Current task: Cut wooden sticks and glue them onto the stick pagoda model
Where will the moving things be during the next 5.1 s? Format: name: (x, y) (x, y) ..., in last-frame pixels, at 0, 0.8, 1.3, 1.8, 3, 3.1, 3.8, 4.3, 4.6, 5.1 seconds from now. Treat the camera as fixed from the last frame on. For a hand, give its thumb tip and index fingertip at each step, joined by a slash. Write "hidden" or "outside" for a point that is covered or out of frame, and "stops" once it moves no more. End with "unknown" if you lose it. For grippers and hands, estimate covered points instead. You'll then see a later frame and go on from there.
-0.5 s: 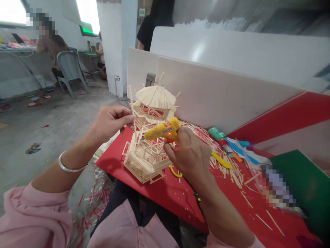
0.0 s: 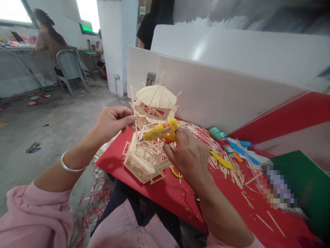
yellow hot glue gun: (164, 130) (164, 130) (167, 129) (174, 129) (177, 129) (180, 129) (185, 129) (189, 129) (190, 128) (197, 128)
thin wooden stick: (134, 107) (135, 107) (138, 107) (148, 108) (161, 115) (161, 115) (166, 117) (167, 122) (168, 124) (169, 126)
left hand: (137, 117)/(136, 121) (138, 118)/(136, 122) (141, 117)/(139, 121) (147, 118)/(148, 120) (156, 121)/(159, 122) (157, 121)/(159, 122) (159, 123)/(161, 125) (161, 126)/(161, 129) (160, 127)/(161, 131) (160, 129)/(160, 134)
right hand: (169, 139)/(173, 130) (169, 139)/(173, 130) (173, 139)/(175, 132) (179, 139)/(181, 132) (182, 138)/(184, 132) (184, 138)/(186, 133) (189, 139)/(192, 134) (192, 139)/(195, 133) (193, 139)/(196, 134) (200, 138)/(201, 135)

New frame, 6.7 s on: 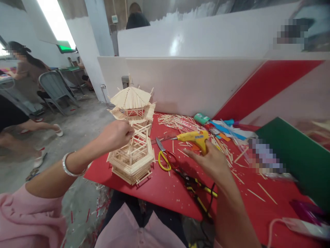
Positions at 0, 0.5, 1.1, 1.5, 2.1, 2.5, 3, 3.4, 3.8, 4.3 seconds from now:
yellow hot glue gun: (196, 138) (210, 172) (203, 171) stops
thin wooden stick: (139, 130) (122, 129) (126, 136) (125, 136) (124, 137) (124, 138) (122, 136) (124, 138) (119, 125) (129, 140)
left hand: (130, 133)/(125, 140) (112, 131)/(114, 133) (113, 148)/(113, 144) (114, 148)/(113, 143) (114, 147)/(113, 144) (113, 148)/(112, 144) (109, 139)/(106, 144) (127, 135)/(121, 142) (131, 133)/(125, 138) (125, 134)/(122, 134)
right hand: (185, 148)/(197, 148) (213, 172)/(213, 175) (142, 127)/(140, 128) (138, 130)/(136, 132) (137, 131)/(135, 133) (136, 131)/(136, 133) (139, 135)/(139, 139) (128, 141)/(131, 145) (129, 142)/(129, 144) (164, 155)/(160, 154)

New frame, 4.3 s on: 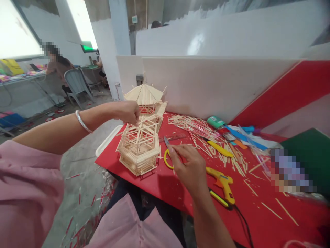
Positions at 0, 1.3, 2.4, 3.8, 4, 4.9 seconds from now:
left hand: (136, 126)/(134, 125) (139, 128)/(138, 130) (131, 130)/(131, 132) (130, 130)/(129, 131) (130, 128)/(129, 128) (130, 130)/(130, 133)
right hand: (171, 149)/(167, 149) (146, 123)/(145, 126) (146, 124)/(147, 127) (170, 129)/(166, 126) (196, 158)/(191, 156) (170, 175)/(167, 175)

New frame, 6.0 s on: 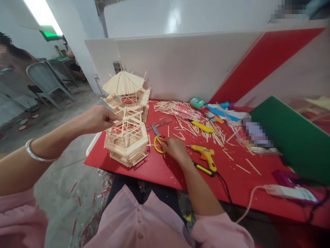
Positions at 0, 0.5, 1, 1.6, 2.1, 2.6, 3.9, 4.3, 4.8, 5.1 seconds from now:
thin wooden stick: (123, 121) (124, 120) (122, 119) (129, 120) (129, 121) (130, 121) (130, 122) (125, 114) (123, 107) (148, 136)
yellow utility knife: (202, 127) (202, 127) (202, 127) (199, 124) (196, 123) (197, 124) (198, 135) (156, 130) (137, 132) (164, 165)
right hand: (164, 141)/(164, 144) (172, 138)/(172, 140) (173, 146)/(173, 148) (199, 129)/(199, 126) (198, 126)/(201, 125) (200, 126)/(202, 126) (188, 139)/(184, 133) (155, 134)/(148, 132) (139, 132)/(137, 132) (163, 161)/(156, 149)

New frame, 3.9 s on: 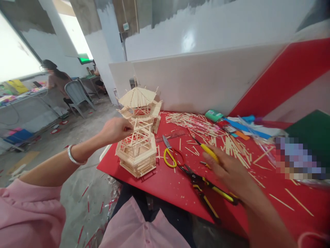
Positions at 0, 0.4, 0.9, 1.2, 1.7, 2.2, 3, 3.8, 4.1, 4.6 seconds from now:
thin wooden stick: (140, 132) (136, 125) (133, 120) (154, 148) (193, 172) (185, 165) (183, 166) (181, 165) stops
yellow utility knife: (208, 152) (161, 143) (144, 142) (168, 176) (197, 201) (189, 187) (187, 187) stops
left hand: (130, 131)/(131, 134) (127, 127)/(129, 128) (127, 135)/(129, 132) (148, 162)/(149, 156) (188, 185)/(185, 182) (181, 176)/(177, 178) (177, 177)/(176, 184) (177, 176)/(173, 185) (177, 176)/(170, 185) (176, 177)/(173, 184)
right hand: (199, 154)/(196, 148) (162, 146)/(156, 143) (146, 143)/(146, 143) (169, 175)/(163, 162) (198, 207)/(193, 187) (190, 196)/(188, 181) (187, 194)/(187, 181) stops

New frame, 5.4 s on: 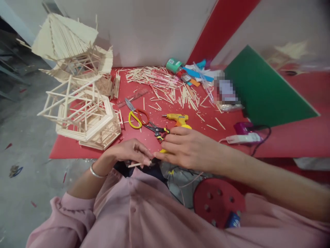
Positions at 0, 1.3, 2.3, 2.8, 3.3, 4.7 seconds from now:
thin wooden stick: (136, 165) (146, 129) (141, 129) stops
yellow utility knife: (162, 151) (153, 147) (148, 147) stops
left hand: (150, 164)/(152, 162) (144, 145)/(142, 145) (137, 141)/(137, 148) (137, 141)/(137, 148) (137, 140)/(137, 148) (137, 141)/(138, 142)
right hand: (163, 153)/(161, 154) (155, 151)/(153, 141) (151, 150)/(148, 140) (151, 150)/(147, 140) stops

